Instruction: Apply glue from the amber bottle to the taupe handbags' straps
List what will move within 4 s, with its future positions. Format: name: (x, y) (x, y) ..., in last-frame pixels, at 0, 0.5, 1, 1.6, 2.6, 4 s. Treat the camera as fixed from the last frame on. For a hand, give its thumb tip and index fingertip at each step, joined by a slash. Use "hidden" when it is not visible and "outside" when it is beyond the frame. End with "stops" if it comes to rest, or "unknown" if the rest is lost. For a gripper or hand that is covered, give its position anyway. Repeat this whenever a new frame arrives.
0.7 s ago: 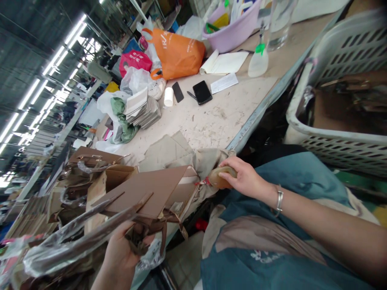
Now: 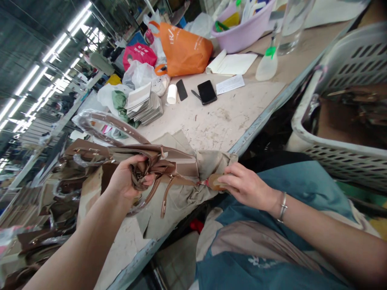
amber glue bottle with red nozzle: (218, 183) (216, 186) (217, 182) (215, 188) (214, 179) (217, 165)
taupe handbag with plastic-wrapped handles: (151, 164) (150, 172) (151, 175) (151, 178) (154, 167) (164, 160)
left hand: (147, 161)/(148, 160) (142, 172)/(142, 172) unknown
right hand: (226, 182)/(219, 184) (227, 191)/(217, 193) (230, 190)/(217, 192) (231, 192)/(218, 195) (227, 177)/(218, 178) (230, 164)/(223, 162)

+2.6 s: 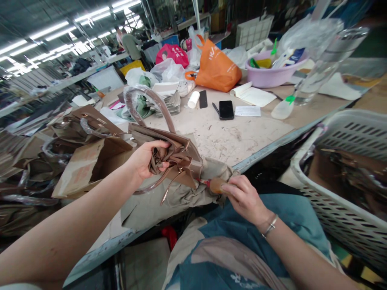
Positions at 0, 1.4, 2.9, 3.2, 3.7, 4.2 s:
amber glue bottle with red nozzle: (218, 186) (227, 173) (239, 150) (239, 146) (235, 157) (234, 161)
taupe handbag with plastic-wrapped handles: (171, 156) (180, 153) (186, 152) stops
left hand: (168, 147)/(169, 149) (176, 139)/(177, 141) (180, 136)/(183, 139) (180, 136)/(184, 139) (180, 135)/(183, 139) (179, 135)/(180, 139)
right hand: (230, 188)/(223, 186) (239, 176)/(234, 172) (249, 157)/(246, 151) (250, 154)/(248, 147) (246, 163)/(241, 159) (244, 167)/(236, 163)

